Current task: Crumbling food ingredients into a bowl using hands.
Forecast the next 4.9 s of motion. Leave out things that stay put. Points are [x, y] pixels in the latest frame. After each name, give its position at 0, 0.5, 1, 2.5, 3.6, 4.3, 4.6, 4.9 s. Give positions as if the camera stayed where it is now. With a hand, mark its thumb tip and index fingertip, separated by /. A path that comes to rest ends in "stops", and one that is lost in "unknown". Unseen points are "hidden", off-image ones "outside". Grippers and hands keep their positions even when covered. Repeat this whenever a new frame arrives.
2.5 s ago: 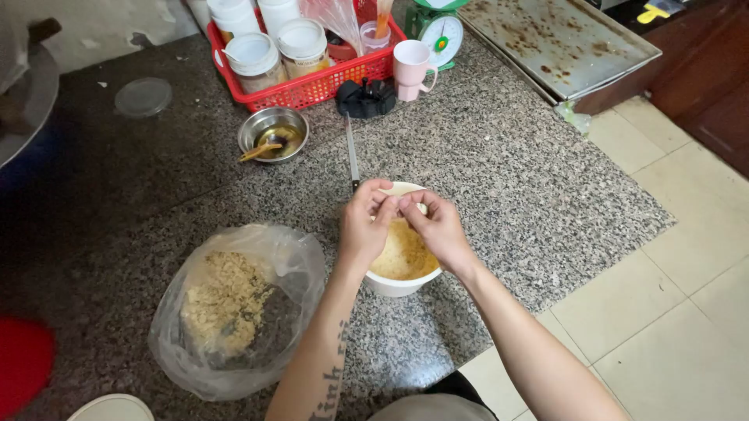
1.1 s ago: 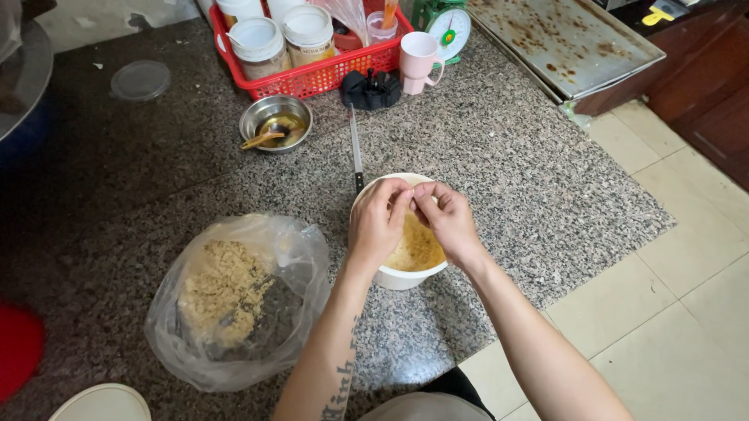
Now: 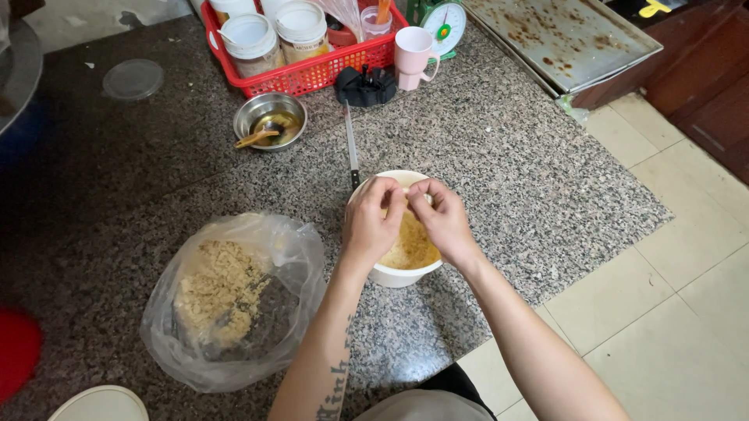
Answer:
small white food piece: [406, 191] [422, 198] [418, 193] [418, 194] [418, 193] [419, 192] [408, 188] [429, 193]
left hand: [402, 191]/[399, 194] [403, 193]/[402, 196] [407, 192]/[405, 191] [402, 192]/[405, 192] [400, 192]/[402, 191] [404, 192]/[402, 193] [398, 187]/[399, 186] [385, 183]/[388, 187]
right hand: [413, 193]/[407, 195] [411, 195]/[407, 195] [415, 189]/[409, 193] [414, 189]/[408, 193] [421, 197]/[410, 178] [419, 192]/[410, 178] [420, 186]/[409, 186] [419, 189]/[414, 191]

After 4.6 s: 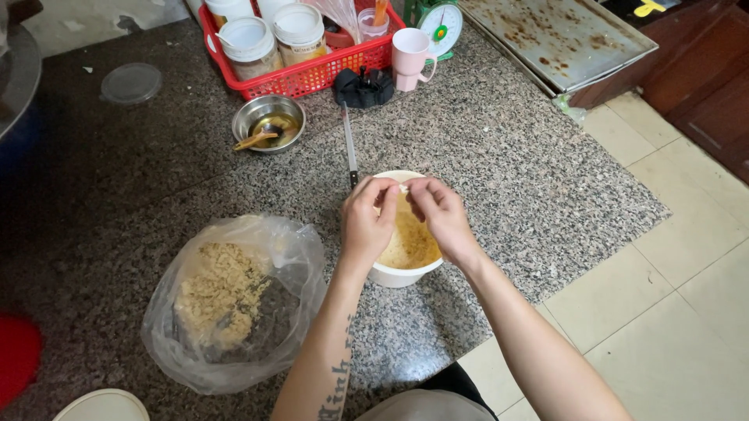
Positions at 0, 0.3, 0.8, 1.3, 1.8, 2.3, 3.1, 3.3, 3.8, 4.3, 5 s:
small white food piece: [405, 188] [426, 193] [420, 195] [420, 194] [423, 195] [421, 198] [426, 188] [428, 197] [433, 191] [414, 190] [426, 194]
left hand: [395, 187]/[396, 187] [382, 184]/[384, 187] [401, 193]/[399, 194] [397, 195]/[396, 197] [400, 195]/[399, 198] [400, 197]/[399, 201] [378, 187]/[379, 188] [386, 190]/[389, 192] [382, 187]/[384, 189] [406, 195]/[405, 196] [395, 193]/[392, 186]
right hand: [417, 186]/[406, 186] [416, 189]/[411, 191] [405, 194]/[403, 189] [413, 190]/[408, 190] [407, 189]/[404, 188] [409, 200]/[406, 199] [427, 178]/[422, 185] [406, 191]/[405, 185] [422, 183]/[416, 186] [419, 186]/[413, 189] [416, 202]/[417, 169]

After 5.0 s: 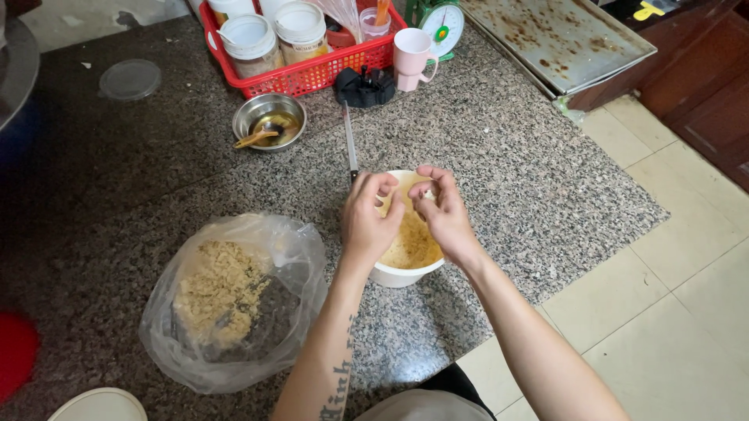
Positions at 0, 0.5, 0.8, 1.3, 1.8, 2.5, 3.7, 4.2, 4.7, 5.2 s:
small white food piece: [428, 194] [419, 193] [406, 188] [421, 192] [423, 195] [423, 188] [426, 189] [418, 191] [428, 192] [416, 194]
left hand: [397, 193]/[394, 185] [412, 200]/[416, 198] [398, 188]/[404, 185] [394, 190]/[396, 191] [404, 193]/[403, 194] [382, 186]/[384, 189] [381, 187]/[381, 188] [409, 199]/[405, 201] [396, 189]/[392, 194] [407, 197]/[407, 191]
right hand: [418, 202]/[420, 169] [418, 202]/[407, 175] [417, 192]/[405, 192] [415, 190]/[411, 192] [411, 193]/[405, 192] [427, 178]/[420, 185] [434, 178]/[426, 187] [423, 182]/[416, 193] [416, 197]/[421, 173] [414, 201]/[409, 170]

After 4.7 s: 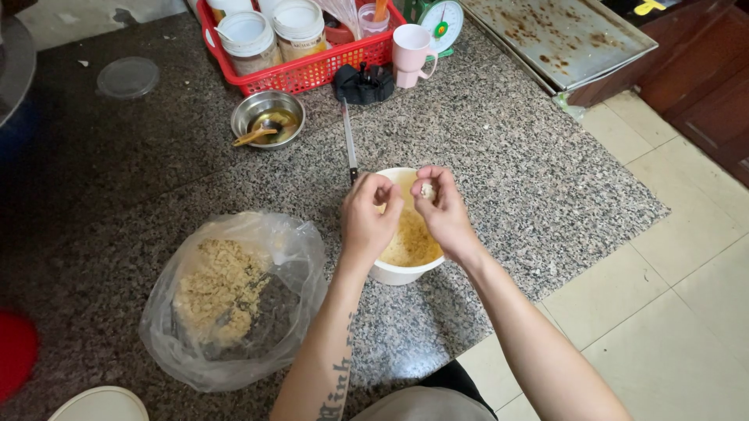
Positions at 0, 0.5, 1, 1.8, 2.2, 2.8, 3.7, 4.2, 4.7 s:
small white food piece: [427, 189] [416, 192] [404, 184] [418, 187] [420, 191] [421, 193] [409, 186] [419, 190] [417, 191]
left hand: [395, 187]/[391, 192] [406, 195]/[407, 189] [397, 185]/[398, 186] [395, 183]/[396, 184] [407, 190]/[402, 190] [400, 189]/[399, 191] [386, 184]/[389, 190] [410, 196]/[410, 182] [400, 188]/[401, 186]
right hand: [416, 195]/[421, 171] [413, 199]/[408, 168] [413, 184]/[403, 182] [415, 185]/[411, 187] [411, 186]/[407, 188] [408, 192]/[406, 191] [417, 184]/[408, 188] [419, 196]/[416, 163] [411, 191]/[407, 189]

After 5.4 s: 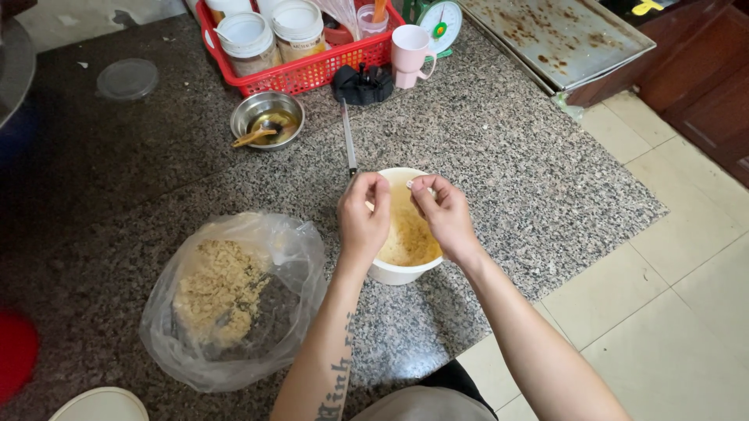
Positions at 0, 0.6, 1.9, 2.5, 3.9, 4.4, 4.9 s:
left hand: [384, 181]/[387, 186] [392, 183]/[395, 181] [393, 185]/[393, 187] [397, 186]/[397, 188] [401, 189]/[400, 192] [403, 189]/[401, 190] [397, 187]/[392, 180]
right hand: [416, 184]/[411, 188] [421, 185]/[412, 190] [416, 187]/[413, 193] [419, 182]/[415, 188] [407, 191]/[406, 191] [407, 188]/[407, 188] [419, 194]/[416, 167]

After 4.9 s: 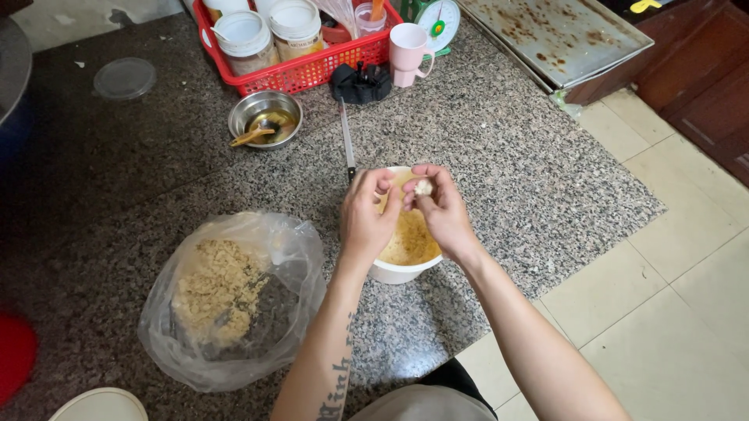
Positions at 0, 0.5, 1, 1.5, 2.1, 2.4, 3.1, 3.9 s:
small white food piece: [423, 187] [407, 186] [417, 191] [418, 190] [418, 189] [415, 184] [419, 191] [414, 183]
left hand: [395, 187]/[391, 179] [401, 191]/[400, 192] [398, 189]/[397, 191] [401, 190]/[400, 190] [403, 190]/[399, 190] [387, 180]/[389, 182] [399, 190]/[400, 191] [384, 181]/[384, 185]
right hand: [418, 193]/[414, 166] [410, 190]/[401, 185] [410, 188]/[407, 190] [411, 183]/[408, 187] [414, 180]/[410, 187] [423, 175]/[416, 182] [408, 187]/[407, 187] [417, 180]/[413, 185]

